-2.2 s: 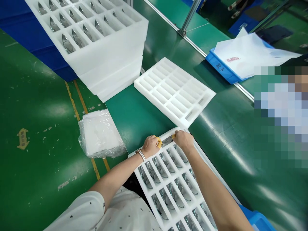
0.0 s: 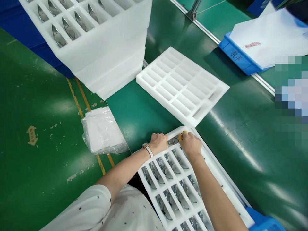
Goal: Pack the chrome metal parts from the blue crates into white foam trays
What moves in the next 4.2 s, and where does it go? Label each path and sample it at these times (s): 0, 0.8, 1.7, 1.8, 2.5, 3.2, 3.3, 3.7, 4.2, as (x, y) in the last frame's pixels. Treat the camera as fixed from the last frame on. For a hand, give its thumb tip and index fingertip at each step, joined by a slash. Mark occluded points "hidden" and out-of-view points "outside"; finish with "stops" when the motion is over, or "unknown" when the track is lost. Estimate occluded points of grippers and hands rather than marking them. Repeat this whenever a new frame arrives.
left hand: (165, 143)/(166, 142) (162, 141)/(164, 140) (162, 141)/(165, 140) (162, 141)/(165, 140) (166, 142)/(165, 139) (163, 136)/(165, 133) (164, 137)/(166, 132) (167, 143)/(168, 139) (168, 143)/(166, 141)
right hand: (184, 137)/(184, 137) (173, 145)/(172, 148) (169, 144)/(169, 147) (169, 143)/(169, 146) (185, 137)/(183, 137) (184, 134)/(182, 134) (183, 134)/(181, 134) (187, 136)/(185, 137) (176, 178)/(171, 176)

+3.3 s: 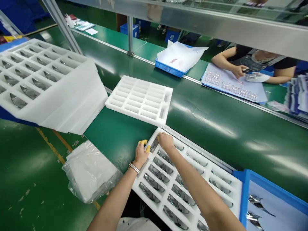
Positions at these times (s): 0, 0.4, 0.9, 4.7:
curved chrome metal part: (254, 220) (254, 220) (254, 220) (226, 220)
left hand: (147, 146)/(147, 141) (151, 150)/(151, 147) (151, 150)/(150, 150) (173, 194)/(175, 188)
right hand: (160, 137)/(160, 137) (163, 136)/(163, 138) (170, 180)/(167, 182) outside/(219, 230)

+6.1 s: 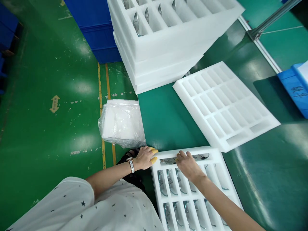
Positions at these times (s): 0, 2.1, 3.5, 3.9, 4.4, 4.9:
white foam tray with empty slots: (225, 105) (219, 209) (194, 205) (196, 195) (204, 217) (202, 218)
left hand: (157, 158)/(158, 152) (158, 213)/(161, 197) (182, 134)/(184, 126) (189, 128)/(185, 124) (165, 154)/(163, 147) unknown
right hand: (182, 162)/(178, 163) outside outside outside outside outside

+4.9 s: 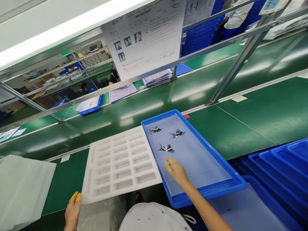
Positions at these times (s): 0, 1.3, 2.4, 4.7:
curved chrome metal part: (167, 148) (167, 160) (144, 180) hidden
curved chrome metal part: (155, 130) (157, 126) (145, 152) hidden
right hand: (166, 163)/(163, 159) (180, 167)/(176, 166) (155, 171)/(156, 180) (124, 170)/(125, 164)

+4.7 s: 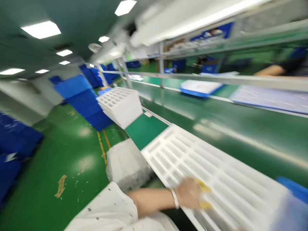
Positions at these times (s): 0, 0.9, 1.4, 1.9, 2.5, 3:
curved chrome metal part: outside outside outside outside (225, 209) (219, 207)
left hand: (211, 204)/(212, 194) (202, 196)/(207, 187) (215, 208)/(212, 190) (203, 195)/(206, 187) (202, 193)/(208, 189) (205, 197)/(212, 193)
right hand: (194, 185)/(196, 180) outside unknown

